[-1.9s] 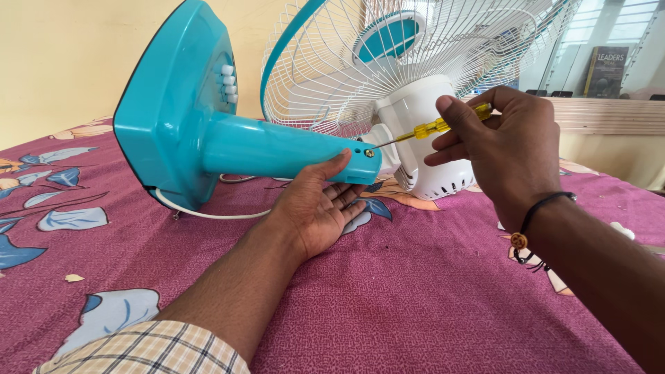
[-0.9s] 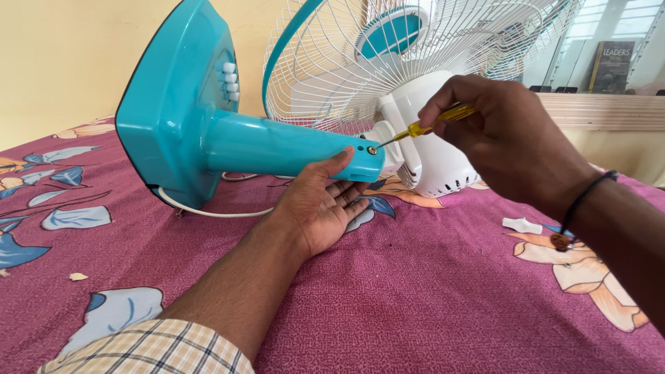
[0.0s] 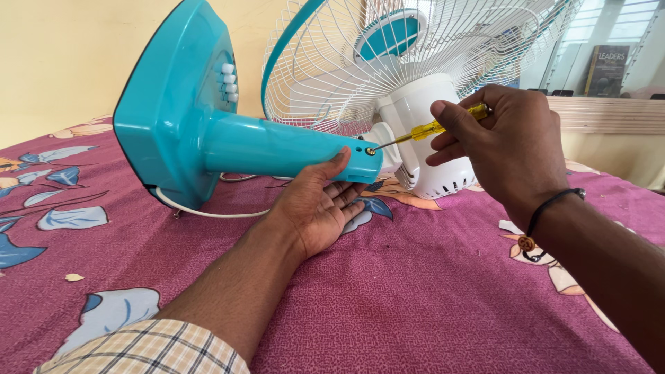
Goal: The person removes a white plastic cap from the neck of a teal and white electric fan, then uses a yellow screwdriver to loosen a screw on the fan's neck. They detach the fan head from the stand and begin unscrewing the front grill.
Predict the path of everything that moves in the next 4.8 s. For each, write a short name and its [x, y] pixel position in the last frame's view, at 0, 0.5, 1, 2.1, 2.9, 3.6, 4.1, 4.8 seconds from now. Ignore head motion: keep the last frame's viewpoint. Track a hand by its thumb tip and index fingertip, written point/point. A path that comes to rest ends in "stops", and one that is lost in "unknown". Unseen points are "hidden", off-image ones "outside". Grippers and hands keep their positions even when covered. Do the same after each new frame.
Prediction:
yellow screwdriver: [431, 129] [415, 125] [425, 130] [444, 122] [436, 114] [421, 116] [402, 100] [428, 86]
left hand: [348, 151]/[350, 162] [348, 152]/[350, 163] [349, 153]/[349, 163] [350, 152]/[348, 162] [347, 150]/[348, 160] [346, 150]/[352, 158] [334, 134]/[342, 160] [335, 135]/[342, 161]
right hand: [438, 108]/[445, 122] [422, 122]/[419, 125] [436, 134]/[436, 141] [467, 87]/[465, 108] [453, 95]/[452, 101] [432, 105]/[432, 101] [394, 81]/[416, 86] [443, 85]/[442, 73]

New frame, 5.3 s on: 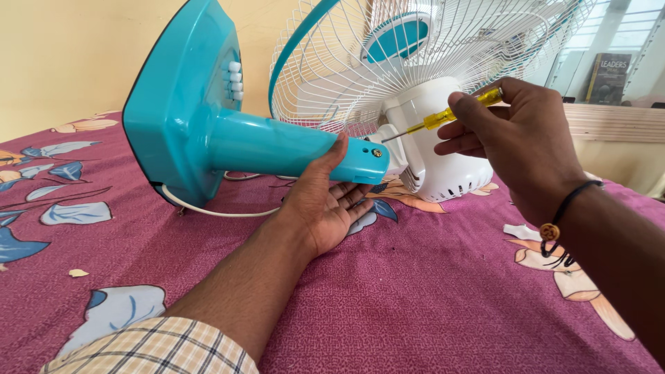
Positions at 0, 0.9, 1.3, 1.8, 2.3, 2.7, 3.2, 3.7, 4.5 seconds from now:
yellow screwdriver: [443, 118] [430, 122] [436, 127] [444, 118] [439, 122] [433, 124] [435, 119] [452, 109] [438, 122]
right hand: [456, 101]/[457, 107] [431, 104]/[443, 111] [450, 119]/[455, 107] [463, 112]/[464, 112] [449, 103]/[454, 112] [445, 112]/[454, 114] [447, 108]/[467, 90] [470, 95]/[480, 82] [450, 110]/[471, 107]

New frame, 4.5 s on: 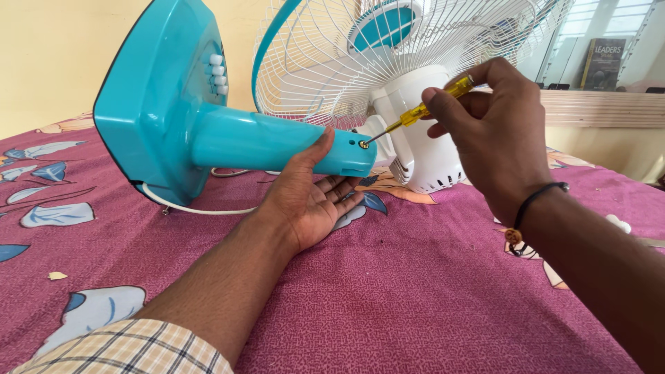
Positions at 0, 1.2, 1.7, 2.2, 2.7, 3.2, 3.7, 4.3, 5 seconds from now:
yellow screwdriver: [420, 111] [451, 144] [452, 235] stops
left hand: [329, 130]/[338, 153] [330, 132]/[333, 160] [331, 130]/[340, 158] [334, 136]/[328, 168] [330, 132]/[334, 156] [326, 132]/[335, 150] [325, 130]/[336, 147] [328, 131]/[334, 149] [329, 132]/[340, 153]
right hand: [433, 99]/[454, 95] [473, 130]/[468, 134] [451, 217]/[445, 209] [387, 151]/[384, 140] [388, 156]/[384, 138] [375, 152]/[372, 130] [368, 156]/[370, 137] [367, 155]/[371, 142] [365, 140]/[377, 139]

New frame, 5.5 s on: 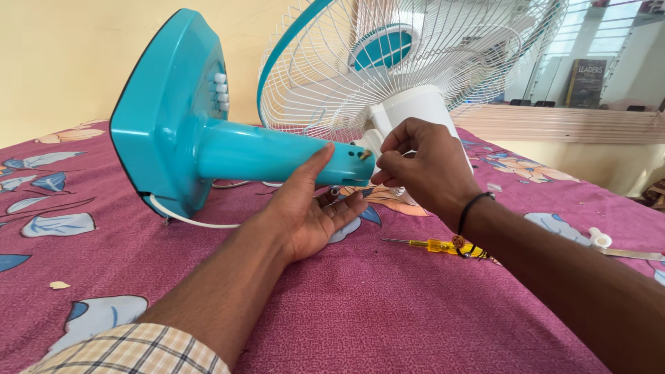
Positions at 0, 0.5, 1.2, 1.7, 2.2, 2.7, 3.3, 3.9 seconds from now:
long brass screw: [366, 155] [371, 151] [405, 171] hidden hidden hidden hidden [434, 195]
small metal nut: [335, 191] [335, 191] [335, 208] [352, 215] [358, 219] [378, 202] [400, 183] [398, 187]
left hand: [328, 146]/[344, 173] [333, 145]/[348, 168] [332, 143]/[348, 179] [323, 147]/[362, 170] [329, 142]/[367, 169] [340, 151]/[363, 177] [382, 192]/[386, 173] [391, 191]/[389, 182]
right hand: [382, 156]/[386, 154] [375, 163]/[371, 147] [409, 146]/[405, 159] [384, 195]/[371, 191] [368, 217]/[353, 207] [385, 206]/[378, 203] [413, 185]/[408, 189] [429, 179]/[410, 180]

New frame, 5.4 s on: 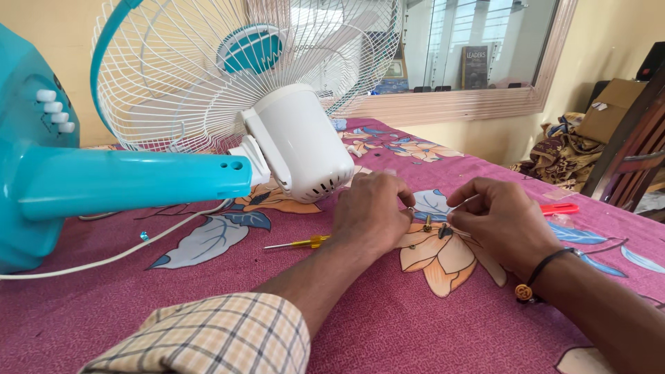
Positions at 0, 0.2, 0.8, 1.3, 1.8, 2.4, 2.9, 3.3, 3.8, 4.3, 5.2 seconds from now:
teal fan stand: [31, 182] [31, 182] [31, 182] [40, 177] [19, 176] [15, 181] [3, 179] [18, 183] [25, 177] [33, 181] [15, 178]
left hand: [408, 217]/[409, 209] [405, 220]/[401, 213] [320, 198]/[317, 198] [216, 182]/[216, 196] [195, 157]/[214, 173] [181, 157]/[207, 174] [158, 155]/[193, 175] [164, 160]/[194, 184] [178, 166]/[192, 185] [187, 181]/[185, 200] [214, 202]/[236, 233]
right hand: [447, 217]/[453, 210] [439, 220]/[444, 214] [417, 214]/[422, 217] [302, 182]/[353, 110] [281, 184]/[337, 132] [289, 180]/[350, 144] [294, 178]/[347, 134] [306, 179]/[348, 132] [305, 178]/[342, 127] [306, 179]/[343, 132] [318, 181]/[355, 149]

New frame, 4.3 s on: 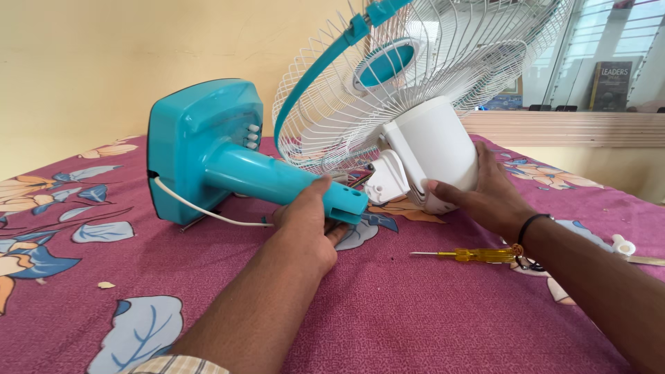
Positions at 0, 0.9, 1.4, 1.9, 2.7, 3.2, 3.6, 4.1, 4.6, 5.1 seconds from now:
yellow screwdriver: [467, 256] [467, 256] [467, 256] [467, 256] [467, 256] [464, 260] [563, 133] [523, 167] [470, 147] [539, 123]
white fan head with wire grill: [410, 92] [412, 91] [412, 93] [414, 92] [414, 89] [414, 89] [414, 89] [408, 93] [379, 91] [418, 86]
left hand: [327, 178]/[316, 195] [351, 200]/[365, 231] [367, 193]/[360, 185] [358, 219]/[335, 179] [323, 180]/[317, 179] [309, 145]/[290, 127] [380, 88]/outside [366, 108]/[345, 10] [352, 104]/[342, 31] [343, 161]/[331, 83]
right hand: [430, 188]/[467, 145] [439, 191]/[476, 163] [502, 185]/[506, 171] [430, 186]/[485, 126] [467, 206]/[483, 173] [472, 266]/[479, 262] [532, 132]/[530, 161] [469, 166]/[467, 175] [436, 141]/[427, 149] [600, 36]/[529, 107]

